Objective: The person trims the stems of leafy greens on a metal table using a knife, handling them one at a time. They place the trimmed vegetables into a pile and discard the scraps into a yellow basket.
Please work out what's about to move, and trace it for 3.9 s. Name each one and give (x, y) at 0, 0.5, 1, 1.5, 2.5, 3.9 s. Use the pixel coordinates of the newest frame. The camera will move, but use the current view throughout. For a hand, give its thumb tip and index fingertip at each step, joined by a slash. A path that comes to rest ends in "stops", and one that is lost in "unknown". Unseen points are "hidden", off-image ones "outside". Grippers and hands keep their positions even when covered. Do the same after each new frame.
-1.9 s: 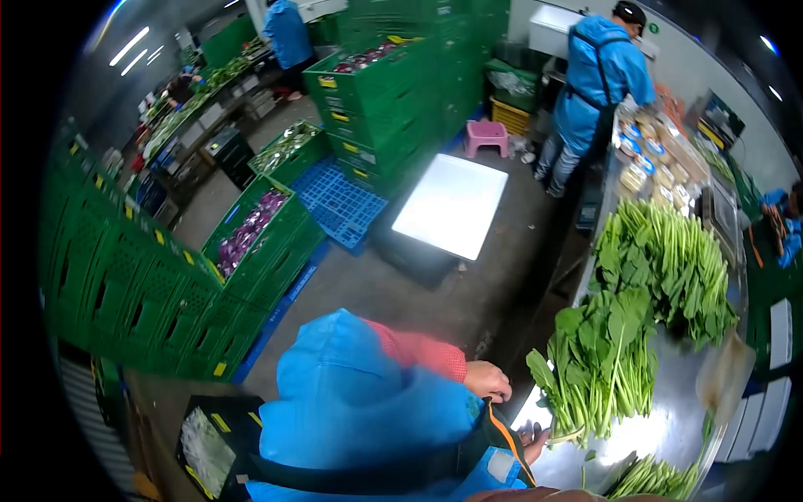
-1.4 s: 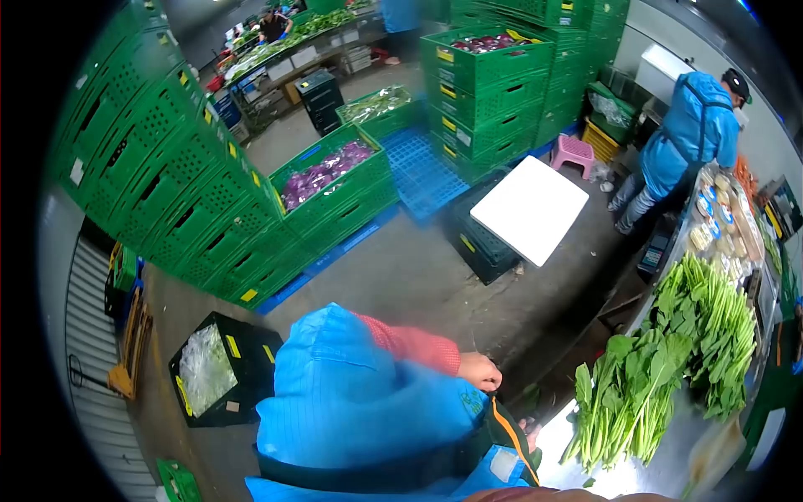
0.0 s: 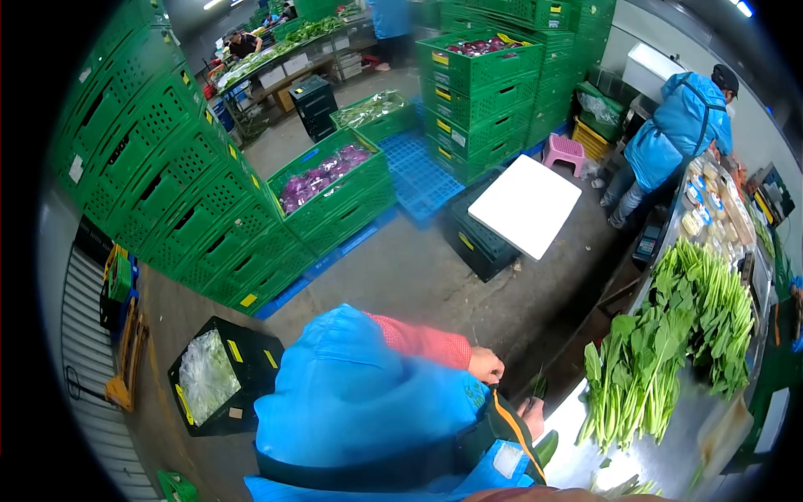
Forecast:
small curved knife: (537, 387) (534, 388) (536, 391) (554, 443) (605, 420) (772, 307)
bunch of long-stemmed leafy greens: (631, 379) (631, 379) (631, 379) (631, 379) (622, 386) (739, 319)
left hand: (495, 383)/(496, 380) (500, 384)/(500, 379) (505, 385)/(506, 380) (558, 383)/(568, 382) (669, 410)/(670, 402) (758, 276)/(747, 276)
right hand: (526, 402)/(533, 399) (527, 399)/(532, 400) (531, 402)/(535, 404) (572, 440)/(565, 438) (609, 411)/(601, 398) (764, 307)/(762, 317)

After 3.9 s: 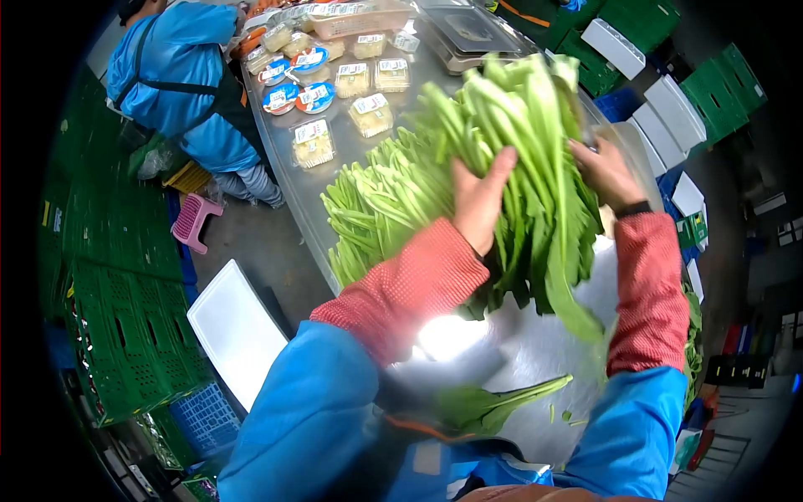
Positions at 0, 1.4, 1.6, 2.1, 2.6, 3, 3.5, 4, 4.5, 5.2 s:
small curved knife: (578, 118) (545, 450) (554, 463) (562, 464) (563, 463) (561, 462) (612, 472) (647, 475) (678, 426) (677, 437)
bunch of long-stemmed leafy greens: (524, 176) (506, 181) stops
single leafy green stalk: (492, 405) (553, 445) (548, 435) (557, 452) hidden hidden hidden hidden hidden hidden
heap of leaf and stem scraps: (591, 500) (591, 500) (591, 500) (591, 500) (591, 500) (591, 500) (577, 496) (583, 483) stops
bunch of broad-leaved greens: hidden hidden hidden hidden hidden (636, 408) (636, 408) (636, 408) (631, 418) (636, 426)
left hand: (512, 152)/(476, 139) (517, 427)/(526, 415) (526, 402)/(538, 384) (533, 411)/(532, 395) (477, 368)/(465, 347) (532, 449)/(540, 443) (560, 480)/(565, 472) (598, 481)/(595, 475) (656, 446)/(632, 443) (657, 440)/(650, 441)
right hand: (568, 145)/(570, 147) (537, 455)/(551, 450) (547, 472)/(561, 466) (552, 475)/(561, 470) (553, 472)/(565, 468) (554, 474)/(561, 473) (583, 489)/(591, 486) (640, 480)/(645, 478) (676, 428)/(673, 427) (669, 443)/(665, 443)

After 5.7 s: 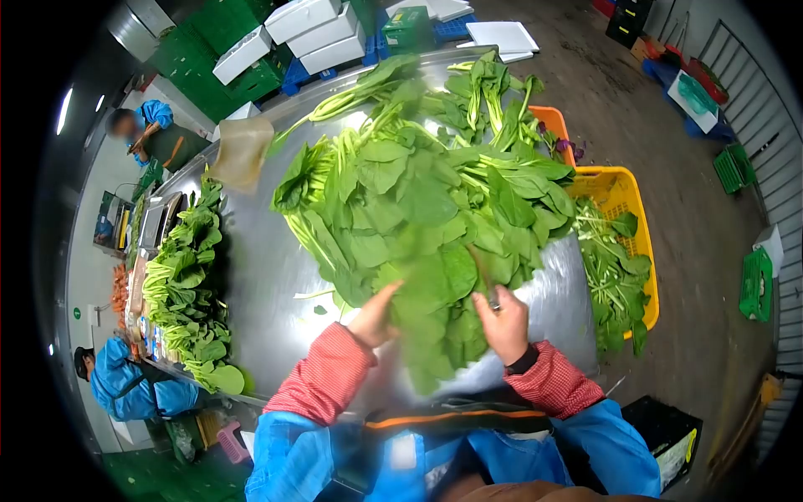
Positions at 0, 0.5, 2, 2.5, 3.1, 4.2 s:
small curved knife: (483, 276) hidden (461, 265) (500, 302) (484, 264) (626, 244)
bunch of broad-leaved greens: (439, 289) (345, 329) (317, 339) (326, 357) (359, 353) (359, 353)
single leafy green stalk: hidden hidden (431, 384) (431, 384) (431, 384) (550, 330)
left hand: (398, 283)/(416, 283) (293, 328)/(297, 322) (343, 368)/(333, 334) (362, 404)/(362, 379) (345, 407)/(325, 385) (588, 290)/(588, 283)
right hand: (477, 295)/(487, 293) (332, 392)/(346, 391) (459, 298)/(470, 287) (497, 332)/(507, 329) (479, 293)/(497, 282) (614, 276)/(612, 266)

